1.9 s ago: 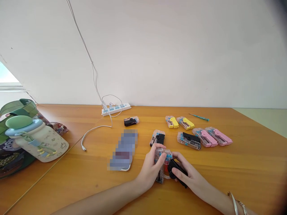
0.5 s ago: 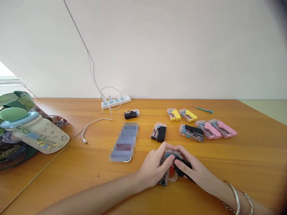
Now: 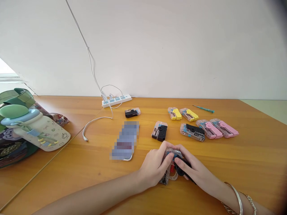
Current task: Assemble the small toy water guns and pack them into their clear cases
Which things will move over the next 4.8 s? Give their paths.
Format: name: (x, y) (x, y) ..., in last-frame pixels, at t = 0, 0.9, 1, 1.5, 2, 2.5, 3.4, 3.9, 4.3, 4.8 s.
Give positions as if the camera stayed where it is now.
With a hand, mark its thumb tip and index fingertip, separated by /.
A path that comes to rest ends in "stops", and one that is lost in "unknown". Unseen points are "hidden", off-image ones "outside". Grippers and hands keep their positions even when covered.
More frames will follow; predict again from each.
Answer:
clear toy gun with black grip: (172, 162) (174, 161) (175, 162) (173, 155) (172, 154) (174, 157) (173, 151) (172, 151) (171, 151) (172, 145)
left hand: (172, 153)/(176, 151) (172, 150)/(174, 147) (173, 152)/(175, 147) (169, 147)/(170, 140) (168, 146)/(170, 139) (170, 150)/(170, 141) (167, 144)/(165, 136) (165, 142)/(164, 137) (165, 141)/(164, 136) (172, 148)/(164, 132)
right hand: (173, 156)/(168, 153) (177, 151)/(171, 147) (178, 150)/(173, 147) (180, 146)/(175, 142) (179, 157)/(174, 137) (176, 158)/(173, 139) (173, 169)/(174, 138) (174, 165)/(171, 142) (175, 163)/(172, 141) (178, 157)/(177, 138)

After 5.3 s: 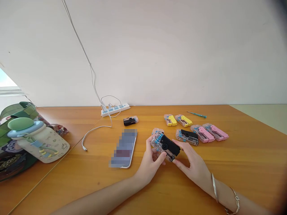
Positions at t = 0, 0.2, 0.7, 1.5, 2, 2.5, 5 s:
clear toy gun with black grip: (165, 146) (169, 151) (175, 148) (176, 145) (174, 144) (170, 143) (170, 143)
clear toy gun body with red trigger: (156, 131) (156, 131) (155, 135) (161, 156) (165, 163) (167, 169) (162, 164)
black toy gun grip: (159, 135) (159, 135) (160, 136) (166, 158) (172, 163) (175, 168) (176, 158)
left hand: (167, 150)/(158, 138) (168, 156)/(161, 140) (165, 161)/(167, 142) (167, 166)/(172, 150) (172, 174)/(174, 152) (179, 185)/(178, 154) (169, 173)/(171, 165)
right hand: (175, 158)/(172, 141) (173, 163)/(170, 144) (179, 155)/(173, 140) (178, 150)/(176, 140) (177, 151)/(174, 139) (178, 164)/(170, 145) unknown

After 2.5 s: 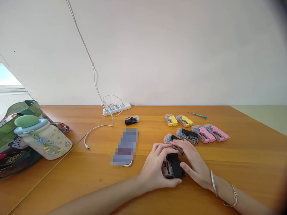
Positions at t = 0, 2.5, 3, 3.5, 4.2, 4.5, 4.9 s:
clear toy gun body with red trigger: (168, 168) (163, 163) (163, 167) (163, 167) (170, 166) (166, 170) (167, 165)
black toy gun grip: (176, 166) (179, 157) (179, 157) (178, 156) (176, 150) (173, 152) (172, 148)
left hand: (179, 184)/(179, 154) (169, 172)/(172, 163) (171, 173)/(173, 169) (171, 173)/(172, 173) (174, 167)/(176, 154) (164, 149)/(167, 148) (162, 145)/(166, 144)

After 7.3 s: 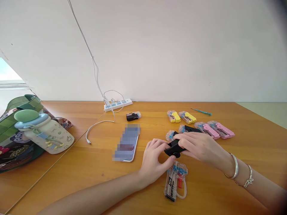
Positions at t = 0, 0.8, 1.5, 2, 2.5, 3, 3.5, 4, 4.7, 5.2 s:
black toy gun grip: (175, 148) (169, 142) (168, 146) (165, 147) (164, 148) (166, 139) (167, 153) (170, 153) (168, 161) (167, 161)
left hand: (173, 157)/(172, 154) (171, 148)/(174, 153) (168, 148)/(165, 161) (166, 147)/(163, 157) (166, 148)/(163, 159) (167, 145)/(172, 147) (167, 155)/(173, 156) (166, 150)/(171, 158) (170, 150)/(163, 159) (169, 150)/(161, 158)
right hand: (179, 144)/(182, 149) (175, 148)/(175, 144) (175, 150)/(176, 154) (173, 149)/(173, 153) (171, 147)/(172, 152) (177, 142)/(178, 147) (177, 143)/(171, 145) (176, 149)/(177, 150) (176, 157)/(179, 159) (175, 156)/(175, 158)

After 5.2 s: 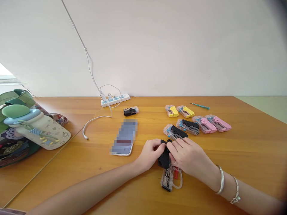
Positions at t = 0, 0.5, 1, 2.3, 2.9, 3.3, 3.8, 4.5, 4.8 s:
black toy gun grip: (164, 155) (165, 150) (163, 146) (164, 147) (166, 132) (163, 132) (165, 133) stops
left hand: (166, 143)/(158, 152) (164, 141)/(163, 152) (164, 136)/(160, 146) (166, 142)/(165, 146) (168, 144)/(170, 133) (163, 137)/(167, 139) (163, 138)/(167, 141) (166, 141)/(167, 145) (166, 141)/(167, 146)
right hand: (172, 149)/(172, 151) (176, 138)/(172, 142) (171, 143)/(167, 143) (170, 142)/(174, 147) (173, 136)/(171, 135) (173, 136)/(171, 137) (171, 138)/(172, 140) stops

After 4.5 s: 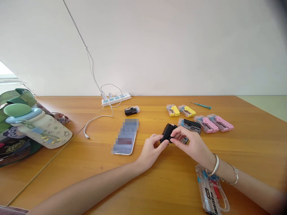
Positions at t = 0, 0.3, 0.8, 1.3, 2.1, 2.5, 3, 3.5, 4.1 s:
clear toy gun body with red trigger: (209, 191) (209, 191) (209, 191) (209, 191) (209, 191) (222, 190) (182, 169) (174, 154) (157, 141)
black toy gun grip: (168, 133) (168, 133) (167, 133) (166, 134) (172, 137) (187, 119) (177, 127) (179, 124) (170, 141)
left hand: (167, 140)/(169, 145) (168, 140)/(168, 145) (167, 140)/(168, 144) (167, 141)/(167, 146) (171, 145)/(172, 147) outside/(216, 196) (187, 177)/(182, 154) (176, 153)/(174, 139) (155, 132)/(156, 128)
right hand: (172, 138)/(172, 137) (172, 138)/(172, 138) (170, 139)/(176, 143) (169, 139)/(172, 145) (170, 136)/(171, 131) (188, 115)/(184, 119) (176, 128)/(179, 126) (177, 125)/(182, 124) (170, 140)/(170, 137)

